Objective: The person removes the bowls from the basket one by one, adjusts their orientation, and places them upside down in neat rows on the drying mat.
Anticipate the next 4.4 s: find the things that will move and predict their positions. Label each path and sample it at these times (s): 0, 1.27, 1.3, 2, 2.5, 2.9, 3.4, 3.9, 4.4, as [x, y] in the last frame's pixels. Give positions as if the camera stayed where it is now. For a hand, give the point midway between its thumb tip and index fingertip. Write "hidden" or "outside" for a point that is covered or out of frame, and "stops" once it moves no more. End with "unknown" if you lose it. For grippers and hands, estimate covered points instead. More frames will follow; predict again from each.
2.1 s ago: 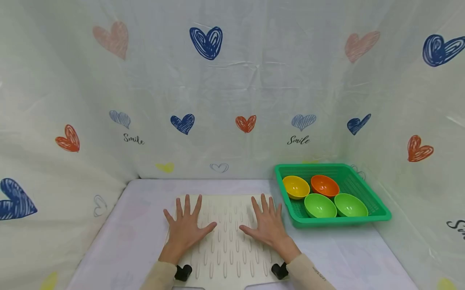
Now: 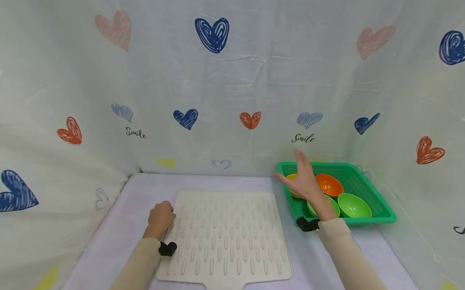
yellow bowl: [294, 184] [294, 184] [294, 184] [294, 184] [296, 185] [296, 185] [296, 180] [299, 174] [290, 172]
right hand: [286, 162] [298, 170] [298, 170] [296, 175] [295, 183] [296, 188] [299, 181] [302, 173] [292, 172]

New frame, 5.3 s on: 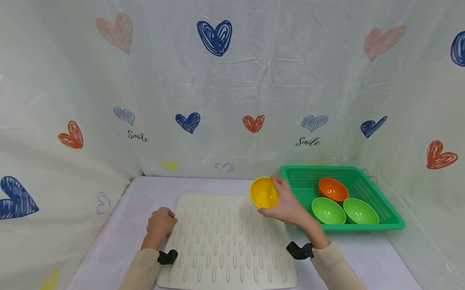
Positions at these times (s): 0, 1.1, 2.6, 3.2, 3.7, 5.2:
yellow bowl: [264, 193] [237, 216] [236, 218] [235, 219] [236, 219] [227, 211]
left hand: [170, 222] [171, 221] [205, 208] [219, 221] [222, 226] [217, 210]
right hand: [264, 194] [235, 217] [234, 219] [233, 220] [234, 220] [234, 207]

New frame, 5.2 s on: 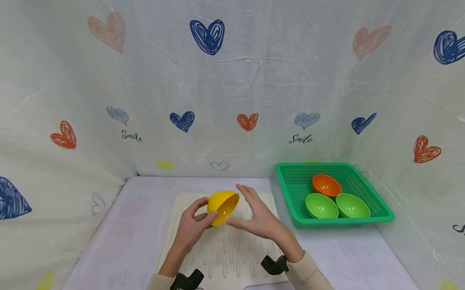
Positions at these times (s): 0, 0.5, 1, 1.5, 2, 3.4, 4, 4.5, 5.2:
yellow bowl: [222, 208] [222, 207] [223, 211] [217, 213] [207, 219] [192, 210] stops
left hand: [212, 208] [215, 215] [218, 221] [208, 215] [198, 221] [182, 211] [168, 212] [166, 224] [166, 224]
right hand: [229, 204] [228, 200] [225, 211] [219, 213] [210, 219] [195, 210] [196, 210] [196, 210] [233, 173]

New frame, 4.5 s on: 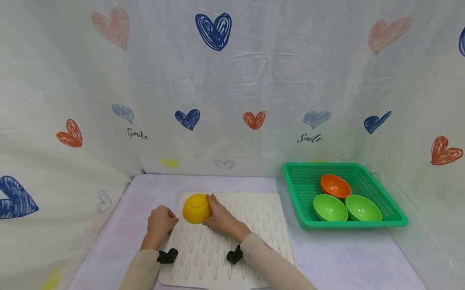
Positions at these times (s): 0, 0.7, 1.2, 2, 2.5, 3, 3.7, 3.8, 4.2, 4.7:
orange bowl: [336, 186] [336, 186] [336, 186] [336, 186] [331, 185] [330, 183] [328, 178] [327, 179] [319, 181] [298, 186]
right hand: [201, 210] [239, 173] [298, 160] [335, 177] [336, 184] [333, 183] [330, 176] [329, 176] [318, 179] [296, 186]

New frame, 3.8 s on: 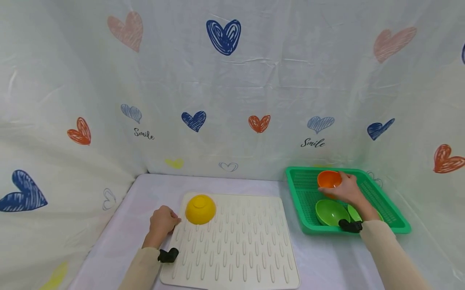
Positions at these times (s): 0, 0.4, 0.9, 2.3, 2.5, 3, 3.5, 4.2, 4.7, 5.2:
orange bowl: [330, 183] [322, 185] [302, 189] [263, 208] [259, 210] [249, 216] [246, 221] [243, 220] [239, 212] [240, 213]
left hand: [173, 224] [174, 224] [174, 224] [174, 217] [176, 214] [212, 212] [234, 225] [233, 223] [229, 214] [236, 222]
right hand: [331, 181] [321, 183] [299, 189] [258, 209] [255, 211] [243, 219] [239, 223] [237, 220] [241, 213] [245, 212]

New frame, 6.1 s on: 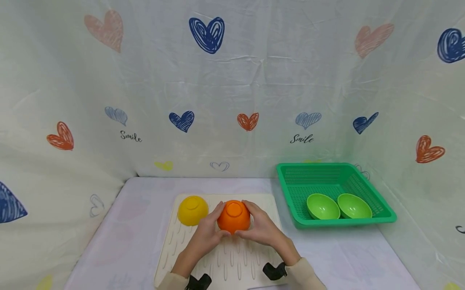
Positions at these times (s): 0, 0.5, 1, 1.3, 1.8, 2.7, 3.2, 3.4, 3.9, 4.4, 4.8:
orange bowl: [234, 217] [230, 216] [229, 210] stops
left hand: [225, 220] [220, 218] [219, 212] [219, 209] [181, 200] [164, 229] stops
right hand: [235, 218] [230, 217] [228, 211] [227, 212] [227, 212] [228, 211] [238, 193] [248, 181] [281, 162] [302, 168] [308, 180]

